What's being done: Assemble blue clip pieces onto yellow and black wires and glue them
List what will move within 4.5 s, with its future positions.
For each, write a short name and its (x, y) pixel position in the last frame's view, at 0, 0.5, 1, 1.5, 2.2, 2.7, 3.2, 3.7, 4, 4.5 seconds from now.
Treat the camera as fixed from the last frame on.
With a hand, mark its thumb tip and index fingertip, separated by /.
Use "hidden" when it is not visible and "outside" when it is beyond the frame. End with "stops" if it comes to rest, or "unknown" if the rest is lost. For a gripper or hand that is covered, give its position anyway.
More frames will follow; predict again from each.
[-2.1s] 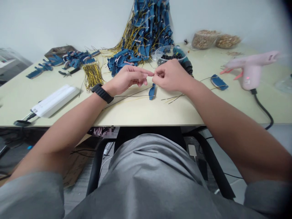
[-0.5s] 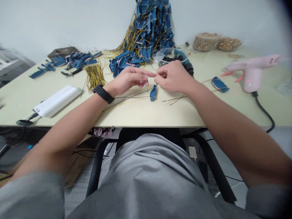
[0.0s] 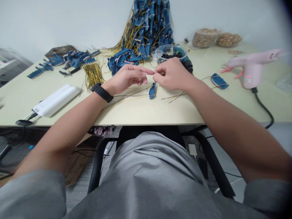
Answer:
left hand: (149, 75)/(150, 74) (149, 75)/(152, 76) (150, 76)/(151, 76) (150, 77)/(151, 76) (150, 74)/(149, 75) (139, 75)/(135, 78) (132, 69)/(123, 72) (141, 67)/(130, 75) (155, 90)/(152, 79) (154, 105)/(156, 81)
right hand: (155, 78)/(166, 78) (153, 79)/(164, 78) (154, 78)/(165, 78) (157, 77)/(167, 77) (155, 77)/(160, 82) (158, 69)/(159, 72) (156, 71)/(162, 74) (158, 66)/(165, 71) (152, 75)/(157, 79) (152, 84)/(155, 81)

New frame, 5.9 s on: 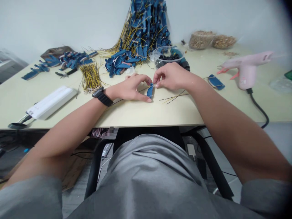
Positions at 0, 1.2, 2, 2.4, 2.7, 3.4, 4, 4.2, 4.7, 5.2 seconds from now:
blue clip piece with yellow and black wires: (150, 91) (150, 92) (149, 89) (148, 86) (152, 82) (143, 80) (141, 79) (141, 76) (142, 76) (138, 70)
left hand: (152, 104)/(151, 86) (150, 104)/(151, 88) (154, 102)/(147, 85) (155, 98)/(147, 81) (143, 71)/(135, 66) (144, 82)/(151, 80) (136, 85)/(146, 74) (136, 82)/(145, 72) (139, 78)/(145, 73) (133, 72)/(140, 65)
right hand: (155, 87)/(152, 85) (155, 88)/(153, 87) (147, 87)/(154, 89) (145, 89)/(153, 93) (154, 86)/(156, 88) (146, 83)/(143, 82) (145, 73)/(150, 71) (143, 78)/(149, 81) (138, 82)/(143, 84) (139, 85)/(145, 84)

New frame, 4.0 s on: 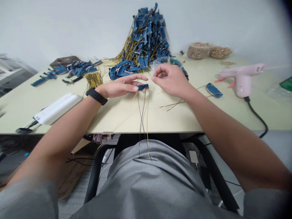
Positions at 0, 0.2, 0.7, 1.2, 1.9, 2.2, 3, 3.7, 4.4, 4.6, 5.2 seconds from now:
blue clip piece with yellow and black wires: (143, 87) (143, 85) (143, 84) (139, 79) (111, 54) (105, 51) (134, 73) (135, 70) (123, 57) (122, 57) (128, 64)
left hand: (138, 93)/(148, 82) (138, 90)/(146, 80) (140, 87)/(146, 81) (135, 81)/(142, 74) (103, 48)/(114, 49) (95, 44)/(109, 46) (129, 72)/(138, 70) (128, 67)/(137, 66) (113, 54)/(128, 53) (113, 52)/(128, 53) (120, 51)/(135, 59)
right hand: (146, 81)/(151, 79) (144, 86)/(150, 89) (140, 90)/(144, 92) (140, 92)/(147, 92) (138, 102)/(146, 98) (139, 102)/(150, 98) (141, 84)/(147, 89) (130, 84)/(141, 86) (133, 96)/(139, 91) (132, 104)/(138, 97) (130, 118)/(137, 109)

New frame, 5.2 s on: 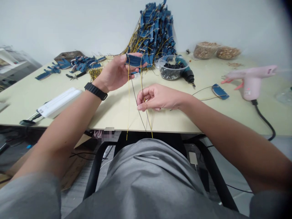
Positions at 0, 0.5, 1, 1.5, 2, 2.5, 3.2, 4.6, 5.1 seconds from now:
blue clip piece with yellow and black wires: (134, 60) (136, 62) (138, 67) (141, 74) (147, 77) (149, 81) stops
left hand: (127, 46)/(140, 56) (131, 59)/(140, 59) (132, 62)/(142, 62) (138, 72)/(145, 72) (149, 86)/(149, 74) (150, 99)/(153, 74) (152, 99)/(154, 76) (154, 95)/(151, 75) (154, 96)/(150, 76)
right hand: (133, 116)/(140, 107) (129, 113)/(133, 115) (133, 90)/(142, 96) (139, 74)/(145, 81) (145, 74)/(149, 80) (151, 78)/(156, 81) (152, 78)/(155, 84) (150, 76)/(155, 80) (150, 79)/(157, 79)

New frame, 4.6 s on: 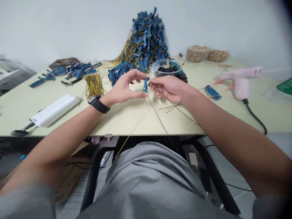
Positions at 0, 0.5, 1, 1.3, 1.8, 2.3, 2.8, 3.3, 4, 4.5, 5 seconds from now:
blue clip piece with yellow and black wires: (146, 85) (146, 86) (145, 85) (145, 84) (145, 84) (145, 84) (139, 82) (137, 85) (140, 84) (141, 86) (143, 87)
left hand: (149, 99)/(146, 80) (149, 100)/(145, 81) (149, 98)/(144, 80) (149, 98)/(144, 77) (148, 98)/(143, 78) (146, 98)/(143, 78) (136, 82)/(141, 77) (130, 80)/(141, 80) (138, 85)/(142, 80) (142, 88)/(143, 82) (143, 93)/(144, 82)
right hand: (145, 81)/(150, 84) (144, 83)/(151, 83) (147, 81)/(150, 82) (145, 79)/(150, 81) (147, 78)/(150, 82) (146, 78)/(150, 82) (148, 76)/(152, 78) (144, 79)/(150, 81) (147, 87)/(146, 85) (148, 87)/(147, 88) (150, 86)/(149, 88)

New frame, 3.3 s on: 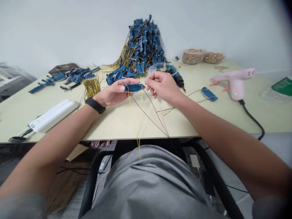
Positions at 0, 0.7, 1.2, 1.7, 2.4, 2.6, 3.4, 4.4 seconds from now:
blue clip piece with yellow and black wires: (134, 88) (137, 87) (139, 89) (140, 90) stops
left hand: (127, 84)/(138, 84) (135, 88)/(139, 84) (138, 91)/(141, 85) (140, 96)/(141, 86) (141, 97)/(141, 85) (141, 99)/(141, 84) (142, 107)/(142, 86) (143, 105)/(141, 86)
right hand: (141, 82)/(147, 84) (144, 90)/(143, 89) (145, 90)/(145, 91) (147, 89)/(146, 91) (145, 88)/(145, 89) (146, 86)/(147, 88) (143, 89)/(149, 88) (141, 90)/(149, 87)

